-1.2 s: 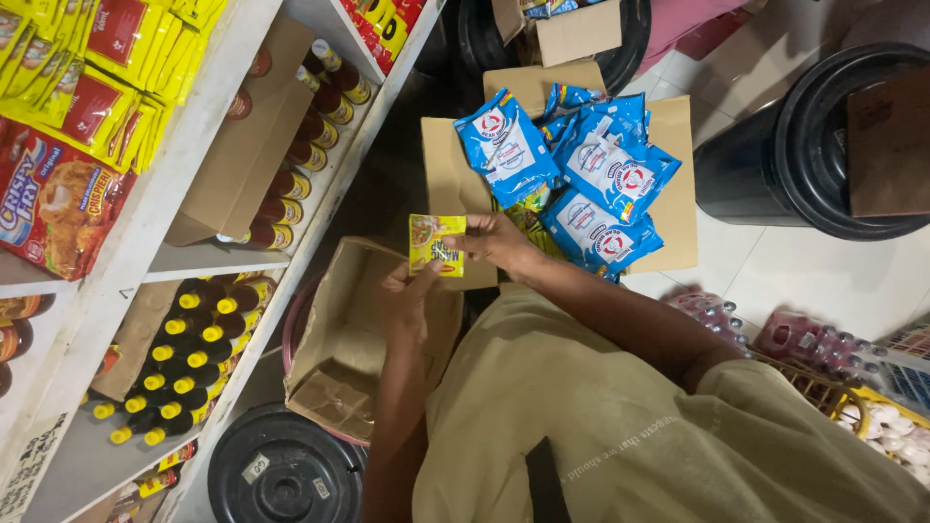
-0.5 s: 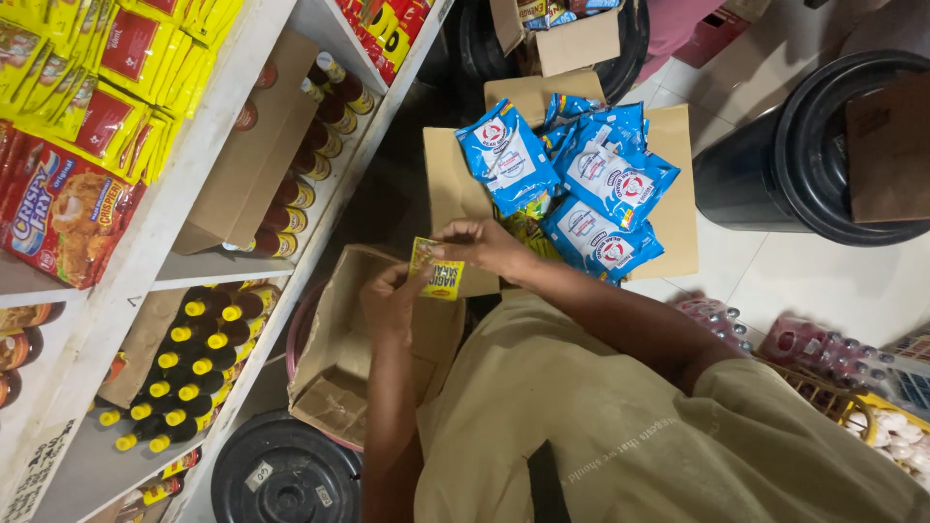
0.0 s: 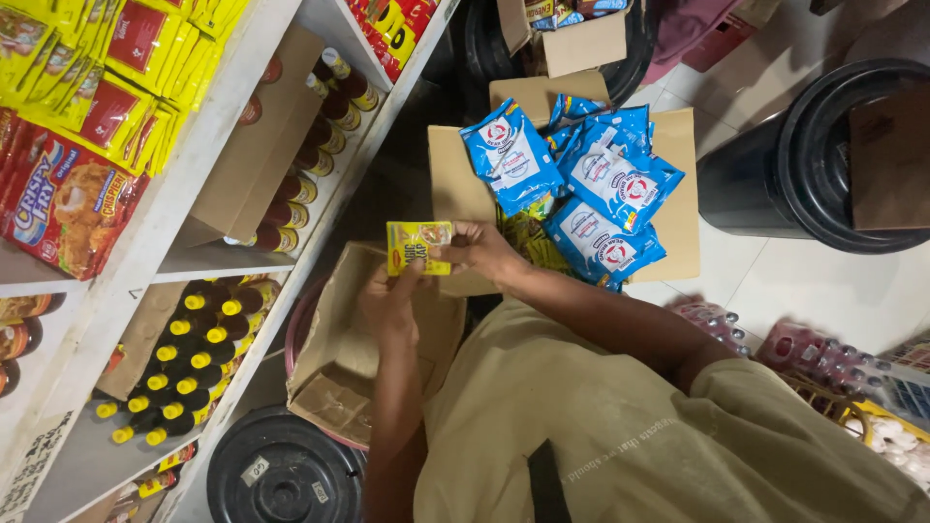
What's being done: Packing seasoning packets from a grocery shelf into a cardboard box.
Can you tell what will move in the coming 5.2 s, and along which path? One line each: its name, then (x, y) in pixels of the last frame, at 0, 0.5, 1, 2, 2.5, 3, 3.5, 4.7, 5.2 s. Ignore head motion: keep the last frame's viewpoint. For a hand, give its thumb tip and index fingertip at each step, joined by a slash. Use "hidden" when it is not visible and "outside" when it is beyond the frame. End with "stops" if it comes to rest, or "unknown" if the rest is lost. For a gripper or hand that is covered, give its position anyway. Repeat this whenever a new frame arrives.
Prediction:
yellow Magic Sarap seasoning packet: (418, 247) (413, 244) (407, 247) (322, 226) (174, 158) (111, 116) (115, 116) hidden hidden
left hand: (418, 263)/(411, 254) (421, 264)/(409, 249) (416, 264)/(408, 258) (325, 255)/(323, 251) (167, 193)/(150, 202) (93, 139)/(74, 151) (98, 137)/(80, 151) (432, 250)/(432, 253) (472, 264)/(474, 270)
right hand: (434, 250)/(433, 247) (433, 247)/(434, 253) (428, 238)/(427, 244) (354, 213)/(365, 218) (218, 144)/(239, 155) (130, 82)/(150, 88) (126, 89)/(158, 81) (479, 184)/(479, 179) (519, 246)/(521, 243)

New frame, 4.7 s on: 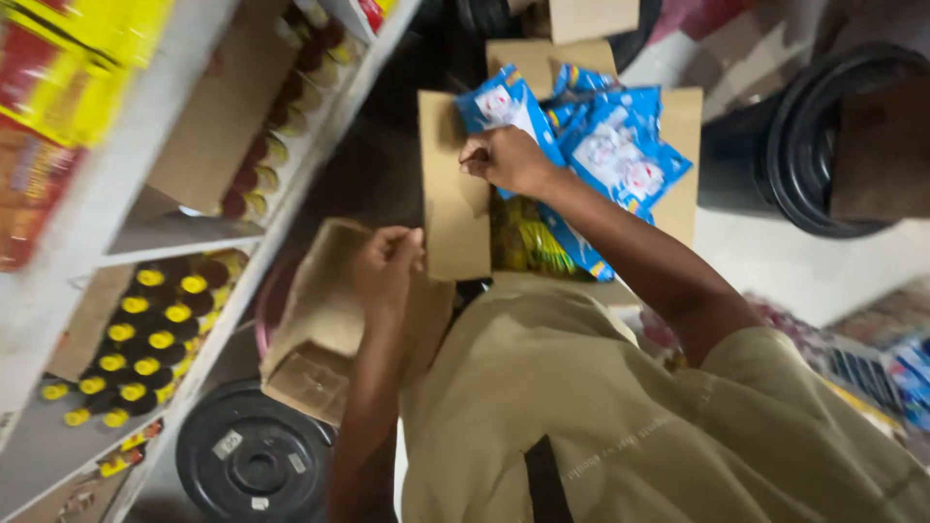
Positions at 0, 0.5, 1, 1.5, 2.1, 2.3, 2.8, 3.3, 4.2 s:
yellow Magic Sarap seasoning packet: hidden hidden hidden hidden (460, 224) (434, 221) (434, 229) (431, 241) (418, 240)
left hand: (415, 233)/(415, 236) (455, 247)/(457, 252) (452, 245)/(454, 250) (450, 243)/(453, 247) (453, 242)/(446, 228) (430, 238)/(431, 229) (432, 247)/(432, 236) (440, 247)/(413, 222) (425, 249)/(400, 228)
right hand: (466, 163)/(467, 157) (502, 226)/(505, 223) (487, 205)/(495, 206) (504, 210)/(504, 209) (478, 218)/(478, 227) (474, 187)/(474, 205) (449, 240)/(442, 231) (439, 228)/(440, 217) (427, 234)/(419, 231)

